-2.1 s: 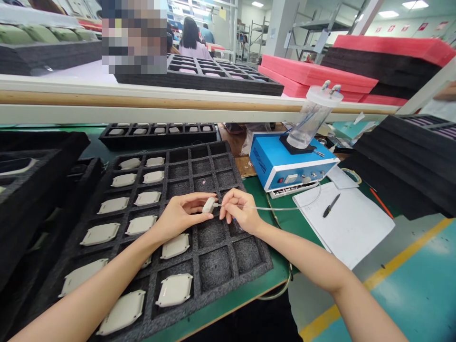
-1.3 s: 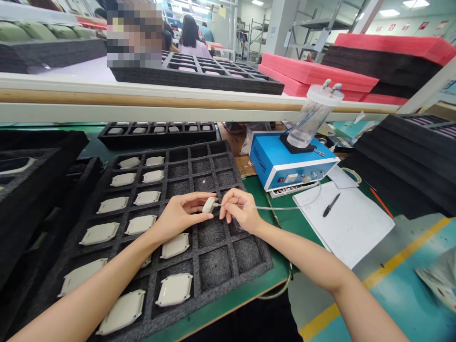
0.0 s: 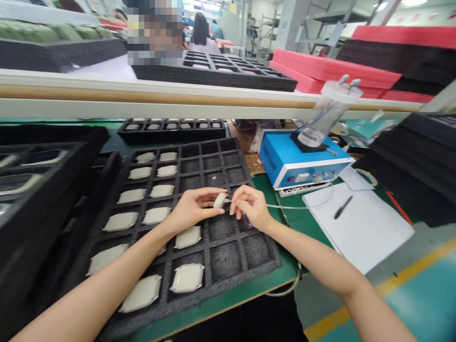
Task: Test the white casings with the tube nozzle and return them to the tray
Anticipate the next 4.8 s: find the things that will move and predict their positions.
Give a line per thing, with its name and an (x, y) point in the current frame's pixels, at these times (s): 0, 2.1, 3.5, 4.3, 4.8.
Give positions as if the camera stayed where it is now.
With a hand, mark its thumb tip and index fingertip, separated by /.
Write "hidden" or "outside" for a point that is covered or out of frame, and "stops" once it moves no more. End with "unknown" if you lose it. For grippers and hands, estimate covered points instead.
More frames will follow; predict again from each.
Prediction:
white watch casing: (219, 200) (192, 187) stops

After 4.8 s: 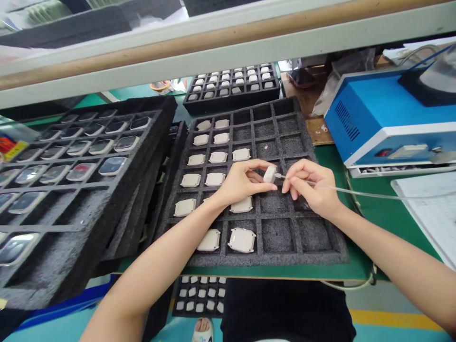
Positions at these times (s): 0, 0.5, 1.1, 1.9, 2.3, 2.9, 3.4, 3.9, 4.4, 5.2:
clear tube with nozzle: (311, 183) (311, 183) (310, 185) (309, 184) (306, 183) (307, 183) (307, 184) (304, 190) (308, 184) (307, 183)
right hand: (289, 179)/(290, 180) (289, 180)/(290, 181) (289, 179)/(289, 181) (286, 178)/(288, 182) (285, 176)/(286, 182) (286, 176)/(286, 182) (287, 176)/(286, 182) (293, 184)/(291, 189) (285, 182)/(279, 184) (285, 177)/(286, 181)

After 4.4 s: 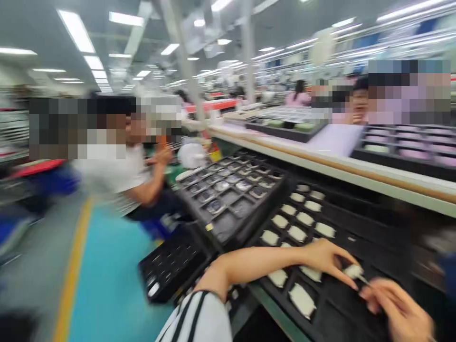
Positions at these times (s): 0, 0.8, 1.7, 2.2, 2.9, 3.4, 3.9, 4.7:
clear tube with nozzle: (393, 304) (393, 302) (392, 301) (396, 302) (419, 305) (412, 305) (407, 301) (405, 304)
white watch casing: (353, 272) (342, 264) (344, 264) (338, 260) (328, 229) (326, 204) (333, 210) (334, 211)
left hand: (353, 291)/(359, 272) (354, 284)/(357, 265) (355, 284)/(357, 265) (353, 278)/(357, 263) (343, 230)/(343, 232) (334, 205)/(331, 202) (350, 219)/(350, 212) unknown
right hand: (367, 282)/(357, 278) (369, 279)/(368, 282) (371, 279)/(369, 283) (373, 283)/(372, 281) (398, 284)/(397, 284) (389, 283)/(389, 283) (386, 283)/(385, 282) (380, 283)/(379, 282)

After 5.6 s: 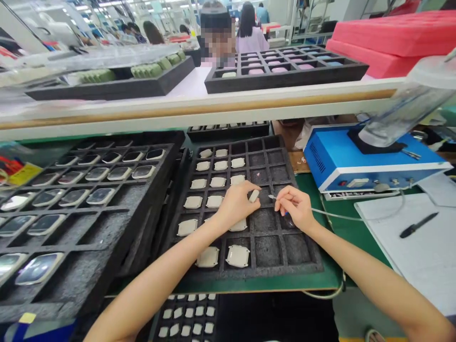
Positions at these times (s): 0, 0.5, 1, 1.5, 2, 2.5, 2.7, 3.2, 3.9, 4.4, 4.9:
white watch casing: (254, 196) (264, 195) (261, 194) (263, 196) (263, 196) (265, 195) (264, 196) (265, 197) stops
left hand: (258, 200)/(263, 192) (266, 205)/(268, 190) (264, 205)/(267, 188) (266, 208)/(268, 188) stops

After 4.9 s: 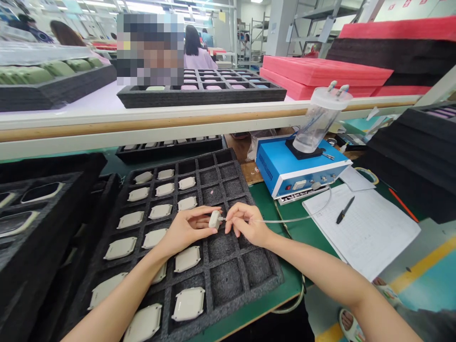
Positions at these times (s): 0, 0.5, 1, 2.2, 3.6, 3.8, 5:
white watch casing: (214, 219) (215, 220) (214, 220) (187, 167) stops
white watch casing: (14, 225) (14, 225) (14, 225) (14, 225) outside outside (217, 216)
left hand: (218, 232)/(222, 211) (219, 233)/(222, 211) (218, 232)/(221, 211) (187, 163)/(184, 162) (9, 231)/(15, 211) outside (219, 230)/(219, 205)

